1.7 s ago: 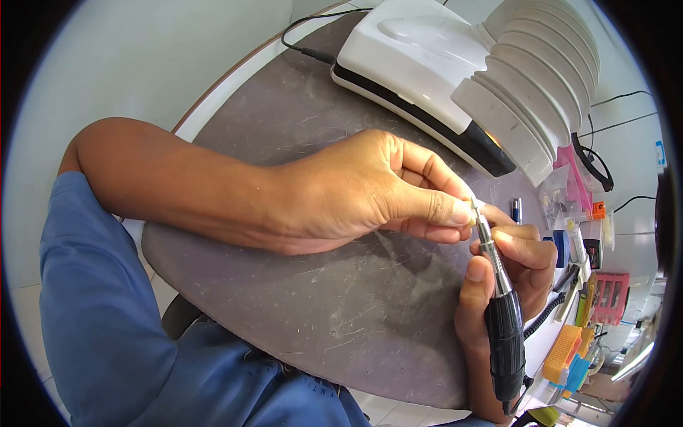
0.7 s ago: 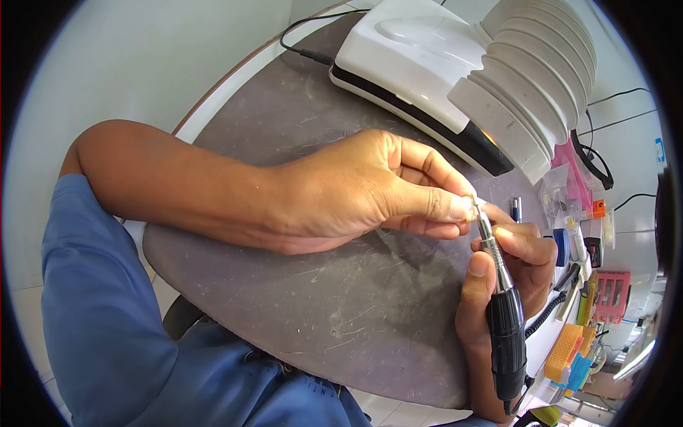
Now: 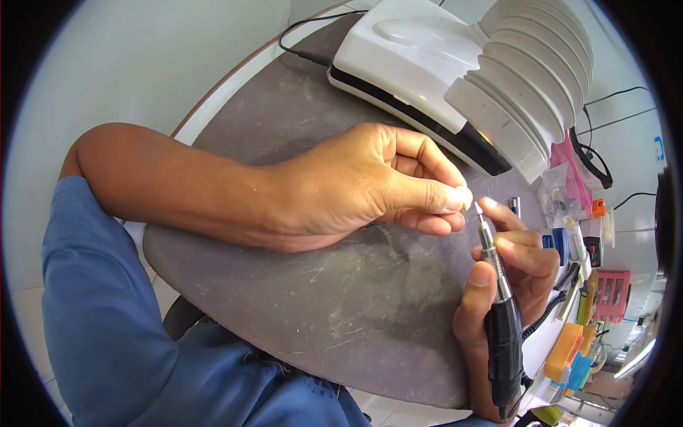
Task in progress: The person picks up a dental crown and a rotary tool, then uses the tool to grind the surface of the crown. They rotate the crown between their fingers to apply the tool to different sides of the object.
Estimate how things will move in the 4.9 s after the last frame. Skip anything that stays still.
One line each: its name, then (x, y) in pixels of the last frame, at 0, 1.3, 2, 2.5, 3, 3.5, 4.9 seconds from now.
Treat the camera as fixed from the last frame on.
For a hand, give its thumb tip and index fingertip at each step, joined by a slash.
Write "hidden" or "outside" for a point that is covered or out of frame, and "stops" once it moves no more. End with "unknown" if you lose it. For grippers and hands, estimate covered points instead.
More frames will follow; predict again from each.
left hand: (462, 200)/(464, 198) (456, 199)/(454, 198) (457, 195)/(453, 194) (458, 197)/(467, 186) (461, 190)/(471, 182) (463, 199)/(469, 193) (456, 203)/(457, 190)
right hand: (463, 267)/(505, 244) (456, 256)/(490, 237) (453, 254)/(490, 232) (455, 264)/(496, 241) (450, 262)/(488, 238) (470, 257)/(505, 237) (458, 256)/(489, 235)

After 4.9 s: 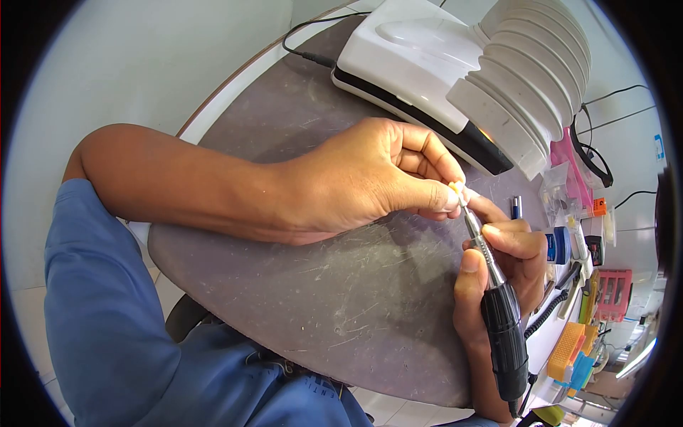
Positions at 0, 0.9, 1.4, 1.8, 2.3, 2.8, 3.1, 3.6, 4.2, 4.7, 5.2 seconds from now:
left hand: (458, 202)/(459, 190) (460, 195)/(461, 186) (460, 198)/(461, 189) (463, 197)/(461, 190) (461, 196)/(463, 190) (461, 196)/(463, 188) (461, 196)/(463, 188) (462, 197)/(463, 191) (460, 197)/(461, 192) (463, 192)/(467, 186) (462, 189)/(466, 188)

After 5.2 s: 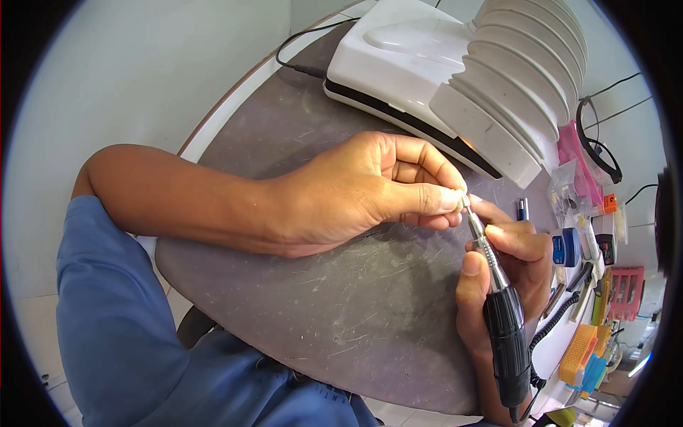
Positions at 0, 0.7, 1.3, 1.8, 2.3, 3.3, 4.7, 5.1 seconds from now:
left hand: (456, 198)/(463, 195) (457, 199)/(462, 199) (449, 212)/(457, 203) stops

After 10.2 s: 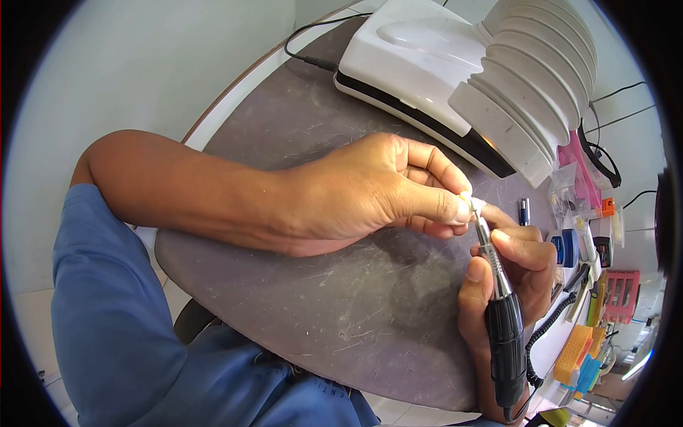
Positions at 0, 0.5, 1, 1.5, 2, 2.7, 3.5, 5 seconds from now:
black and silver rotary tool: (503, 307) (503, 306) (508, 305) (500, 307) (506, 304) (510, 304) (507, 303) (523, 295)
right hand: (464, 264)/(500, 238) (463, 262)/(498, 236) (473, 256)/(506, 233) (462, 258)/(495, 233) (466, 257)/(499, 233) (472, 254)/(507, 233) (464, 255)/(498, 233) (500, 245)/(513, 221)

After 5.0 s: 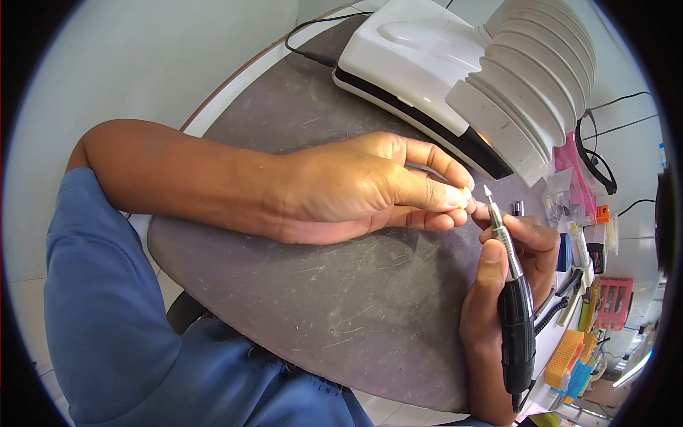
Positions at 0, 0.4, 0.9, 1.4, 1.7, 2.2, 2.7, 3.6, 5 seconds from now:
black and silver rotary tool: (514, 296) (500, 306) (500, 306) (514, 297) (509, 302) (502, 306) (501, 304) (502, 304) (508, 303)
right hand: (493, 244)/(507, 221) (460, 257)/(497, 237) (461, 258)/(494, 235) (481, 249)/(508, 226) (475, 256)/(503, 232) (468, 255)/(497, 236) (462, 253)/(495, 232) (468, 251)/(496, 231) (471, 251)/(497, 232)

